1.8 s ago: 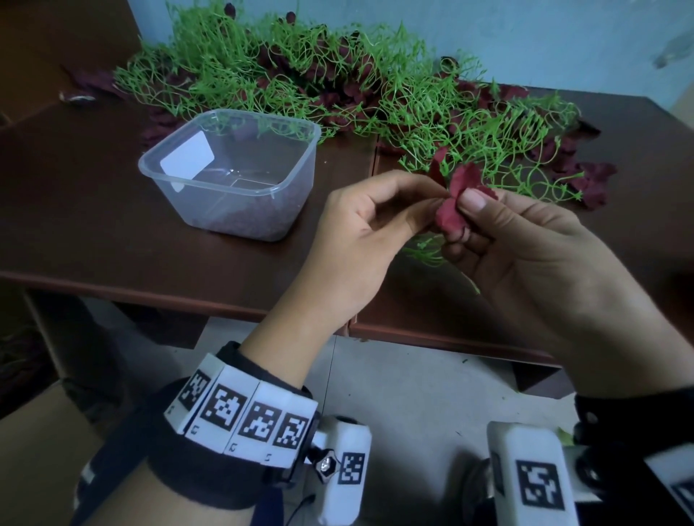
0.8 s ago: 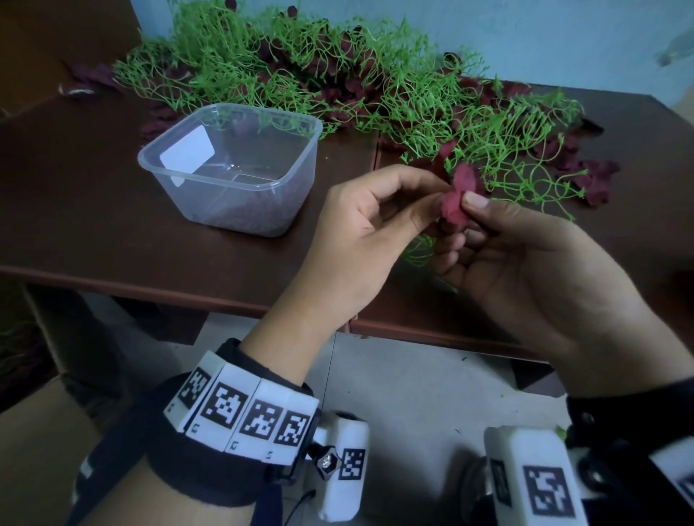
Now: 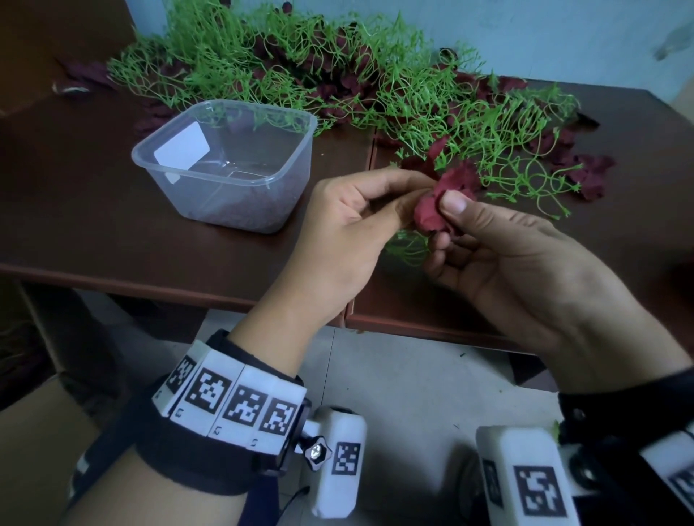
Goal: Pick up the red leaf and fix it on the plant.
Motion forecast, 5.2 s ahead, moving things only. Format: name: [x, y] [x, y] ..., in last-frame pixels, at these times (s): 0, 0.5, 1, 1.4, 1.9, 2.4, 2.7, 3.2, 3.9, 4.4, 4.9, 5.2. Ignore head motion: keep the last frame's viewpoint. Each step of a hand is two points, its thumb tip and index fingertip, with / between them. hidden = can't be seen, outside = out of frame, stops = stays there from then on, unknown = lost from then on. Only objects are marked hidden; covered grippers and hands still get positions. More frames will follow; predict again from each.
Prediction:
red fabric leaf: [442, 197] [448, 194] [448, 198] [449, 195] [448, 200] [446, 194] [397, 164] [386, 168] [380, 174] stops
green plastic sprig: [409, 245] [409, 244] [417, 249] [421, 250] [428, 248] [431, 241] [418, 179] [419, 185] [405, 162] [404, 169] [411, 176] [413, 175]
left hand: [425, 201]/[442, 188] [425, 200]/[446, 197] [426, 203]/[445, 196] [439, 201]/[443, 198] [431, 204]/[439, 204] [425, 202]/[433, 209] [395, 191]/[399, 175] [390, 190]/[396, 173] [390, 186]/[391, 175] [393, 190]/[392, 184] stops
right hand: [450, 203]/[438, 216] [455, 198]/[442, 210] [463, 206]/[444, 220] [459, 204]/[446, 219] [456, 207]/[442, 224] [457, 194]/[453, 194] [502, 210]/[502, 184] [505, 218]/[497, 188] [483, 172]/[452, 176] [486, 186]/[473, 184] [490, 158]/[494, 146] [470, 187]/[471, 173]

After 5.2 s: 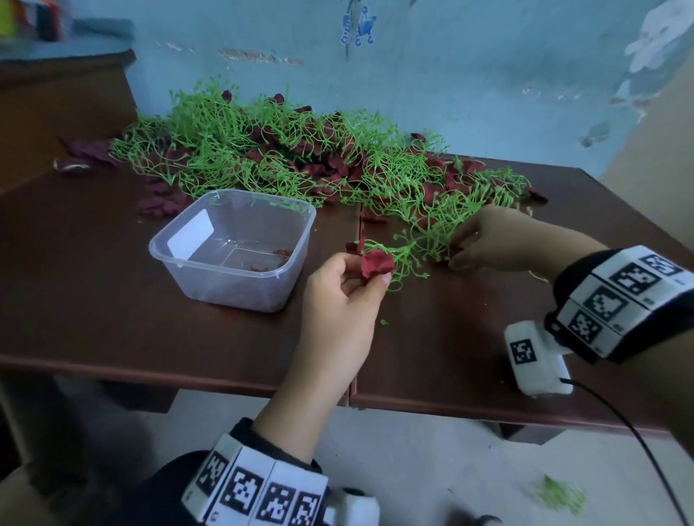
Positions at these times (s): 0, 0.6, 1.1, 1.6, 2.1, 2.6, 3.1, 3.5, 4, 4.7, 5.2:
red fabric leaf: [377, 262] [361, 259] [381, 276] [377, 277] stops
red fabric leaf: [447, 256] [433, 245] [427, 312] [410, 302] [393, 302] [389, 297] [397, 308] [390, 310] [381, 298] [391, 285] [402, 300]
red fabric leaf: hidden hidden hidden hidden hidden hidden hidden hidden [411, 307] [338, 313] [338, 313]
left hand: [387, 274]/[386, 266] [386, 277]/[369, 250] [368, 283]/[364, 267] [408, 311]/[406, 300] [391, 306]/[391, 287] [368, 305]/[371, 282] [384, 298]/[396, 292] [382, 302]/[379, 293] [372, 292]/[374, 283] [378, 280]/[381, 267] [383, 284]/[392, 285]
right hand: [449, 263]/[448, 250] [444, 250]/[442, 250] [433, 305]/[436, 277] [427, 301]/[427, 286] [414, 314]/[411, 298] [410, 307]/[402, 308] [408, 307]/[394, 301] [413, 315]/[414, 318] [429, 299]/[416, 279] [433, 298]/[424, 292] [419, 295]/[412, 299]

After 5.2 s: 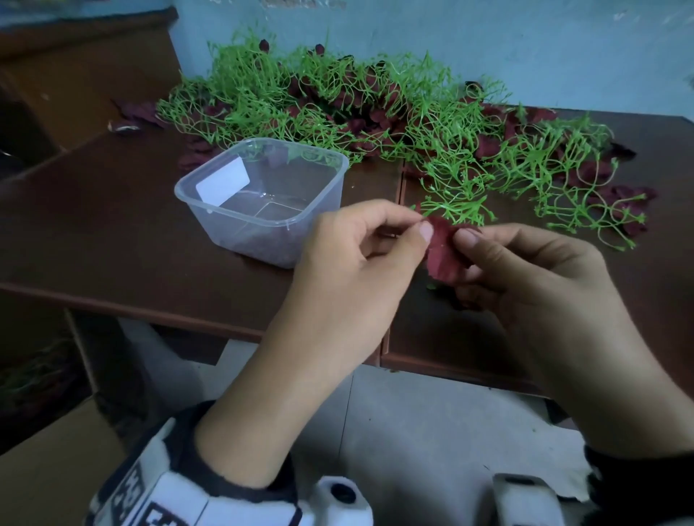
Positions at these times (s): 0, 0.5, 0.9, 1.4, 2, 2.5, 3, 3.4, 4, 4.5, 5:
red fabric leaf: [445, 249] [388, 260] [378, 273] [374, 276] [382, 278] [404, 280] [424, 281] [434, 248] [463, 254] [448, 265] [452, 261]
clear plastic container: [261, 201] [264, 201] [226, 237] [249, 231] [244, 223] stops
left hand: [423, 233]/[434, 235] [252, 156]/[251, 208] [285, 261]/[292, 245] [297, 254]/[300, 262] [271, 172]/[268, 163] [283, 172]/[271, 174] [272, 148]/[282, 142] [475, 259]/[479, 252] [451, 266]/[454, 266] [441, 273]/[443, 268] [439, 270]/[444, 263]
right hand: [467, 244]/[457, 251] [409, 254]/[406, 261] [395, 266]/[393, 273] [390, 268]/[389, 273] [398, 267]/[396, 275] [424, 269]/[423, 278] [438, 272]/[437, 275] [463, 261]/[461, 258] [480, 264]/[477, 258] [462, 272]/[458, 262] [467, 269]/[461, 261]

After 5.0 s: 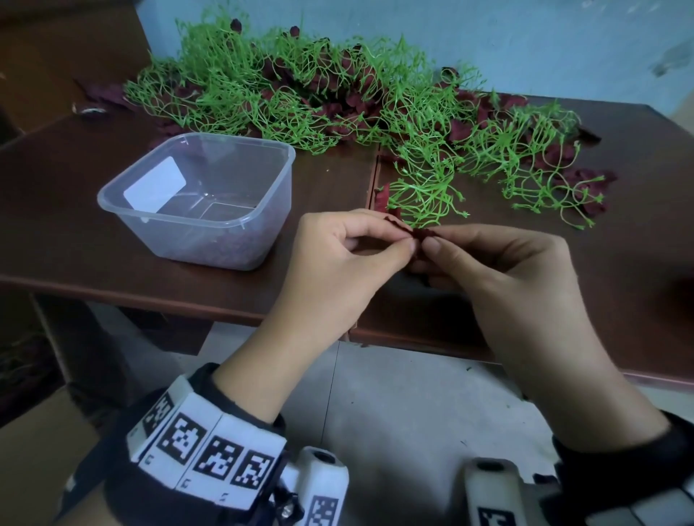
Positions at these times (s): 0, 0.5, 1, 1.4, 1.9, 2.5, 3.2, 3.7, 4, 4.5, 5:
red fabric leaf: [383, 201] [383, 201] [383, 201] [383, 201] [383, 201] [383, 207] [383, 215] hidden hidden hidden hidden
green plastic sprig: [425, 197] [425, 197] [425, 197] [425, 197] [425, 197] [428, 200] [435, 190] [430, 207] [441, 199] [428, 197] [425, 184]
red fabric leaf: [416, 236] [422, 244] [429, 246] [438, 243] [471, 245] [471, 245] [515, 214] [504, 216] [503, 217] [476, 220] [482, 214]
left hand: [406, 247]/[410, 239] [412, 245]/[410, 241] [413, 254]/[381, 237] [426, 247]/[409, 235] [404, 219]/[413, 208] [415, 215]/[414, 203] [411, 203]/[421, 190] [389, 227]/[424, 226] [438, 213]/[445, 210] [416, 240]/[452, 225] [420, 217]/[440, 206]
right hand: [429, 244]/[424, 236] [434, 247]/[422, 249] [432, 247]/[427, 251] [444, 241]/[438, 248] [476, 242]/[476, 254] [478, 241]/[461, 249] [505, 210]/[488, 215] [492, 217]/[473, 221] [489, 219]/[467, 217] [466, 224]/[455, 228] [481, 216]/[461, 215]

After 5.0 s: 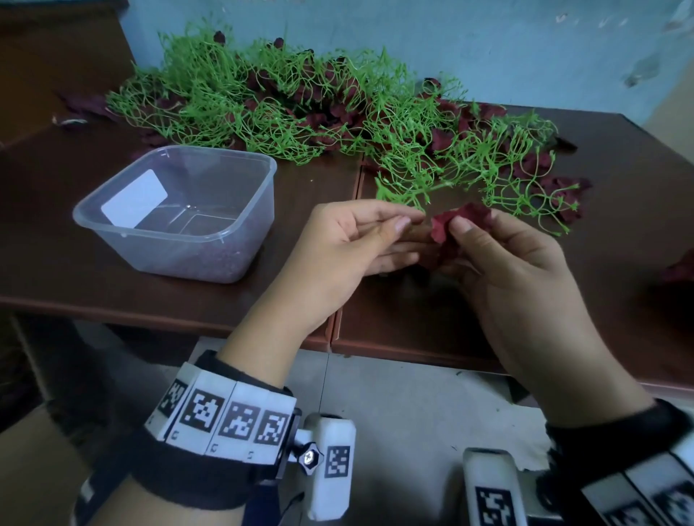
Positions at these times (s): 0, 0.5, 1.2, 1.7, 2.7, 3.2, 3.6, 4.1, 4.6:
green plastic sprig: [403, 195] [412, 197] [416, 196] [412, 193] [410, 195] [423, 193] [425, 197] stops
red fabric leaf: [458, 224] [436, 236] [432, 237] [439, 232] [438, 239] [446, 225] stops
left hand: [399, 228]/[419, 217] [404, 224]/[414, 219] [409, 234]/[416, 220] [414, 232]/[419, 222] [401, 232]/[415, 219] [411, 232]/[421, 224] stops
right hand: [457, 227]/[438, 226] [442, 229]/[429, 233] [445, 235]/[426, 248] [448, 233]/[432, 230] [440, 240]/[435, 245] [447, 226]/[435, 227] [437, 228]/[420, 225] [442, 229]/[421, 233] [441, 230]/[422, 231]

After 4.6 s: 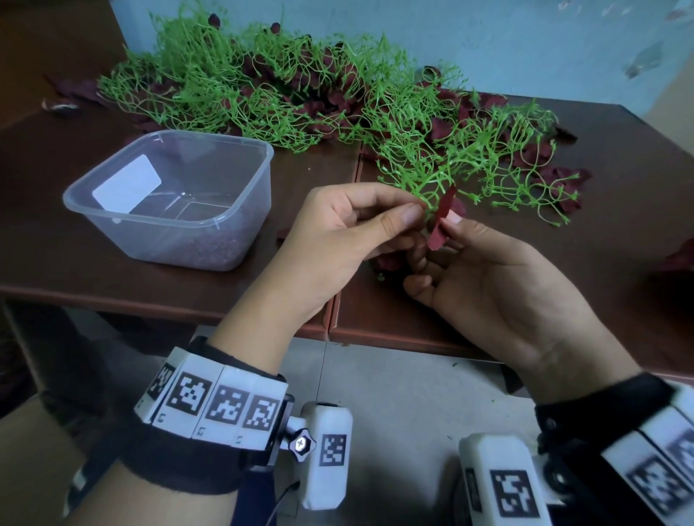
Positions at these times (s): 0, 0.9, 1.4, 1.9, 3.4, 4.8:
green plastic sprig: [429, 182] [428, 181] [418, 168] [434, 181] [353, 171] [342, 187]
red fabric leaf: [445, 216] [438, 222] [433, 215] [433, 226] [307, 152] [356, 162]
red fabric leaf: [390, 261] hidden hidden hidden [458, 235] [441, 226]
left hand: [412, 217]/[421, 208] [412, 224]/[425, 215] [408, 215]/[419, 191] [411, 227]/[426, 216] [320, 172]/[330, 177] [437, 220]/[409, 196]
right hand: [442, 216]/[422, 218] [437, 220]/[423, 226] [430, 214]/[414, 218] [437, 224]/[430, 237] [480, 248]/[460, 236] [457, 232]/[449, 218]

